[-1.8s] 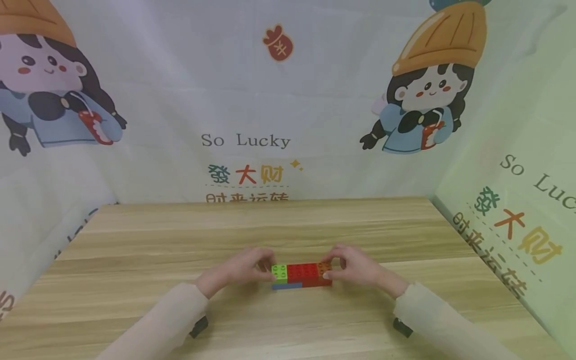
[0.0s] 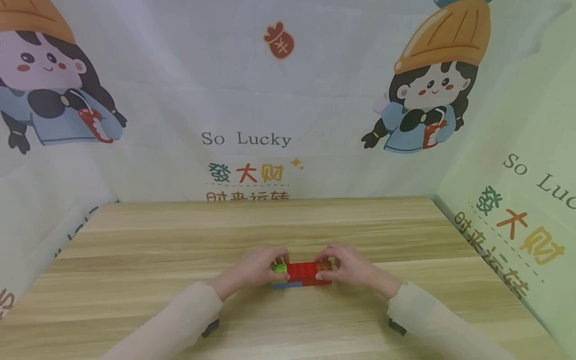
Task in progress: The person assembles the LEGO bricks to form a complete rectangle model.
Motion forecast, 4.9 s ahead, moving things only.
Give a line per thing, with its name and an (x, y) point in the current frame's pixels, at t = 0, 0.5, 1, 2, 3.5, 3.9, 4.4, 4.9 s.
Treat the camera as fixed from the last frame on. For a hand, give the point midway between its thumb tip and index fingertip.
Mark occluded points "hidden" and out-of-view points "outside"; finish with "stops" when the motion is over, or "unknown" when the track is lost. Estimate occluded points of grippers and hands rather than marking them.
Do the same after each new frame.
small lime green LEGO brick: (280, 271) (280, 271) (278, 267) (277, 259) (276, 248) stops
red, blue and orange LEGO assembly: (302, 275) (302, 275) (302, 273) (300, 265) (298, 255) stops
left hand: (282, 265) (282, 265) (278, 261) (275, 258) (266, 245) stops
right hand: (307, 263) (308, 263) (308, 259) (309, 256) (307, 245) stops

